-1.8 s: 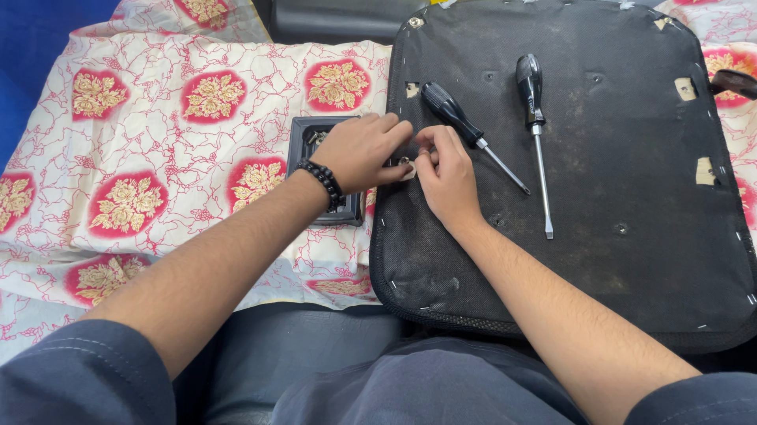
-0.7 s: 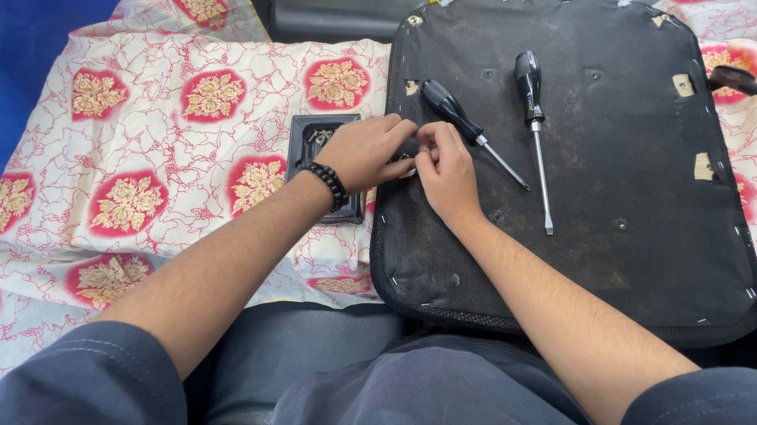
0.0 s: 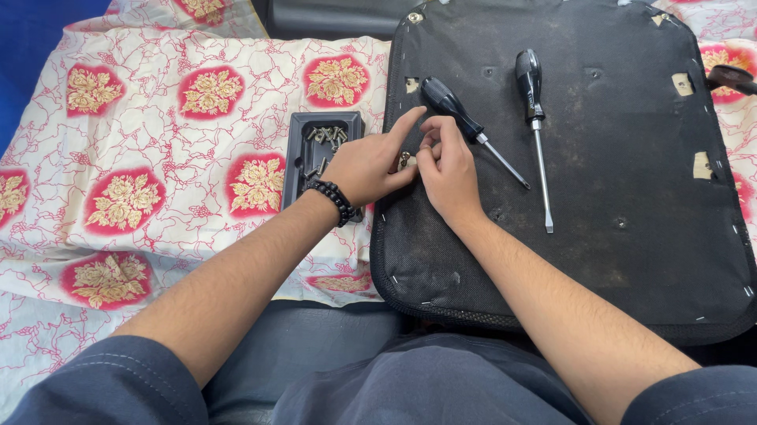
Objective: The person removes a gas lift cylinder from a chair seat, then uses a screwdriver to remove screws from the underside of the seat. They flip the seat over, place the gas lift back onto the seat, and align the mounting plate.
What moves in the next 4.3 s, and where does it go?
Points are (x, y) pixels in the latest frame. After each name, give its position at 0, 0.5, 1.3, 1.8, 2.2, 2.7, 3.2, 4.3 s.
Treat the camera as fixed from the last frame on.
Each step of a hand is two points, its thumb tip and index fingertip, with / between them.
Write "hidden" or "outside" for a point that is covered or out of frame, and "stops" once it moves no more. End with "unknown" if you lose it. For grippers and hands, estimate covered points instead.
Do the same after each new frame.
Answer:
left hand: (408, 170)/(415, 111) (414, 157)/(422, 102) (408, 157)/(432, 109) (410, 155)/(435, 106) (413, 150)/(431, 92) (408, 160)/(429, 111) (416, 155)/(412, 118) (419, 154)/(420, 105)

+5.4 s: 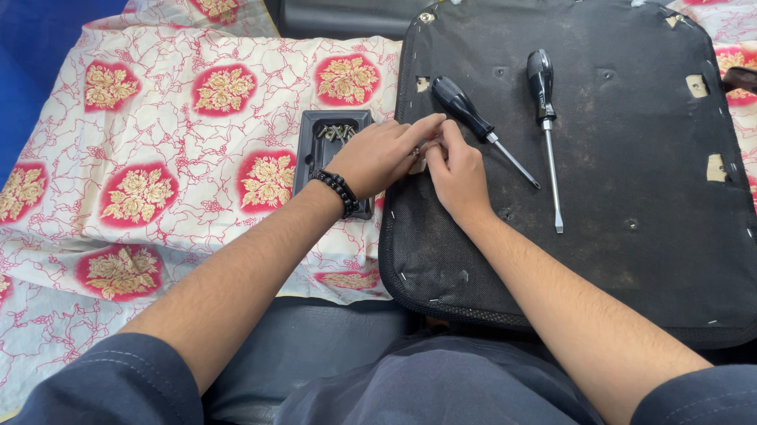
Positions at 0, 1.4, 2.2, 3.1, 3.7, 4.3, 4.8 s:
black chair seat: (570, 161) (570, 161) (564, 152) (553, 157) (550, 155) stops
left hand: (423, 155)/(439, 112) (348, 155)/(347, 145) (431, 140)/(394, 108) (416, 118)/(390, 121) (410, 123)/(378, 122) (413, 125)/(384, 120) (438, 133)/(413, 88)
right hand: (432, 142)/(430, 135) (428, 140)/(425, 136) (653, 166)/(671, 154) (711, 150)/(748, 169) (735, 144)/(750, 165) (721, 156)/(742, 169) (639, 129)/(663, 106)

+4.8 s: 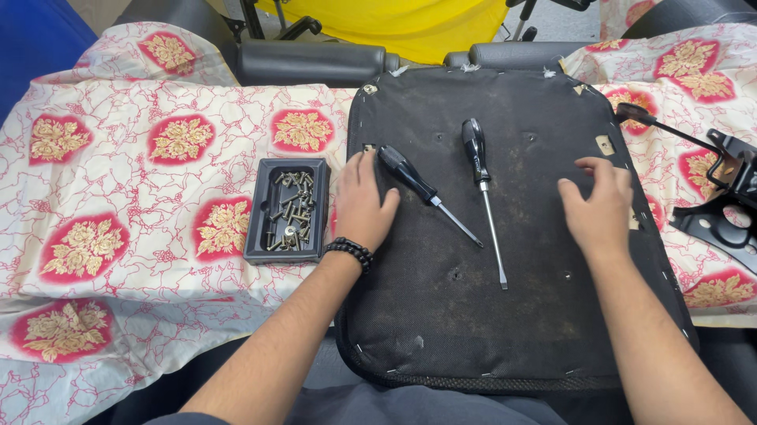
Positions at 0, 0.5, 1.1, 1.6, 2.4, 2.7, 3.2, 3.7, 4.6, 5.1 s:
short black-handled Phillips screwdriver: (427, 194) (430, 188) (455, 191) (546, 187) (529, 184) (482, 181) (273, 162) (208, 192) (215, 187) (200, 217)
long black-handled flathead screwdriver: (484, 190) (484, 190) (484, 190) (484, 190) (512, 187) (467, 183) (256, 167) (196, 189) (206, 180) (197, 202)
left hand: (394, 191)/(368, 150) (419, 172)/(411, 147) (441, 173)/(440, 147) (376, 177)/(350, 146) (530, 179)/(505, 195) (479, 176)/(474, 191) (273, 158)/(273, 171) (227, 197)/(202, 200) (229, 195)/(203, 186) (340, 142)/(319, 126)
right hand: (567, 187)/(583, 168) (455, 199)/(461, 196) (455, 203)/(457, 210) (563, 200)/(553, 203) (525, 210)/(527, 191) (485, 211)/(482, 188) (435, 208)/(427, 198) (436, 205)/(427, 204) (459, 195)/(449, 195) (635, 232)/(649, 234)

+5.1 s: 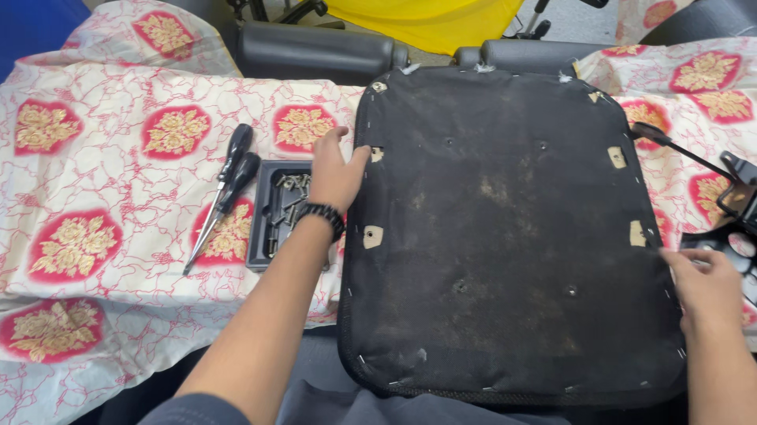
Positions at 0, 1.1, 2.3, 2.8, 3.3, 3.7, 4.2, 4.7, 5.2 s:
black chair seat: (504, 218) (501, 208) (434, 208) (447, 211) (466, 221) (446, 234) (462, 206) (490, 200) (488, 210)
left hand: (361, 148)/(338, 130) (319, 120)/(321, 143) (266, 187)/(291, 177) (273, 198)/(299, 185) (210, 221)/(286, 194) (203, 205)/(268, 177) (237, 243)/(298, 214) (271, 249)/(309, 240) (314, 268)/(346, 253)
right hand: (660, 250)/(673, 252) (639, 195)/(643, 209) (602, 281)/(586, 283) (560, 308)/(535, 303) (626, 284)/(600, 280) (647, 268)/(613, 269) (632, 181)/(610, 210) (656, 187)/(605, 176) (667, 218)/(622, 195)

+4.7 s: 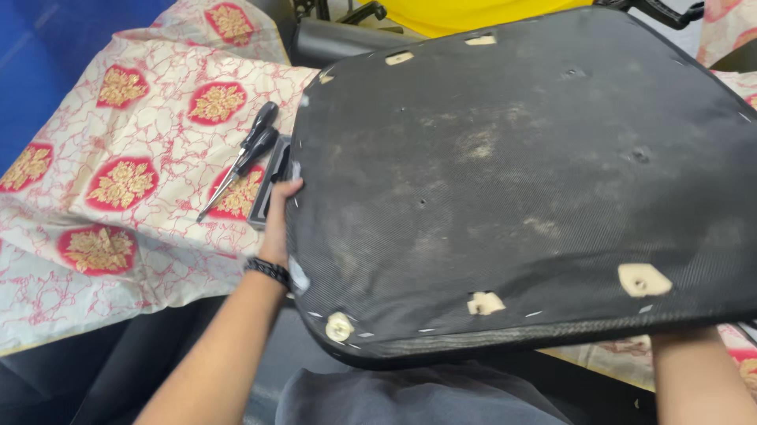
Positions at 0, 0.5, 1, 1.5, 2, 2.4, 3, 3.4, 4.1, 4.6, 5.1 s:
left hand: (296, 178)/(332, 182) (329, 201)/(361, 197) (340, 201)/(373, 201) (247, 194)/(332, 187) (323, 215)/(341, 206) (331, 238)/(340, 224) (347, 254)/(346, 257) (350, 219)/(327, 213) (337, 216)/(329, 207) (366, 189)/(348, 181) (579, 277)/(592, 244)
right hand: (718, 185)/(660, 171) (705, 200)/(660, 176) (579, 243)/(567, 231) (657, 262)/(625, 259) (678, 194)/(646, 191) (660, 193)/(637, 198) (669, 203)/(668, 185) (636, 216)/(660, 188) (685, 217)/(683, 211) (673, 248)/(678, 229) outside

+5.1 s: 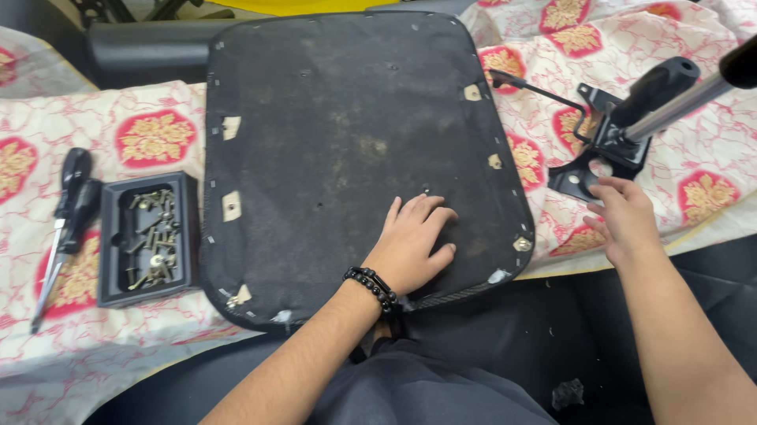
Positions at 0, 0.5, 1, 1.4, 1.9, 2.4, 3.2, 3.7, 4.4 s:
gas lift cylinder with mounting plate: (619, 144) (632, 138) (648, 127) (643, 122) (637, 77) (592, 66) (463, 75) (429, 108) (418, 128)
left hand: (452, 248)/(452, 214) (540, 208)/(545, 181) (569, 185)/(558, 170) (558, 192)/(561, 185) (540, 143)/(541, 133) (485, 85)/(469, 84) (276, 78)/(292, 96) (345, 122)/(329, 107) (385, 73)/(351, 47)
right hand: (600, 188)/(599, 179) (631, 122)/(655, 115) (675, 84)/(678, 86) (677, 72)/(683, 77) (689, 3)/(701, 4) outside outside/(488, 1) (431, 22)/(445, 46) (418, 52)/(430, 70)

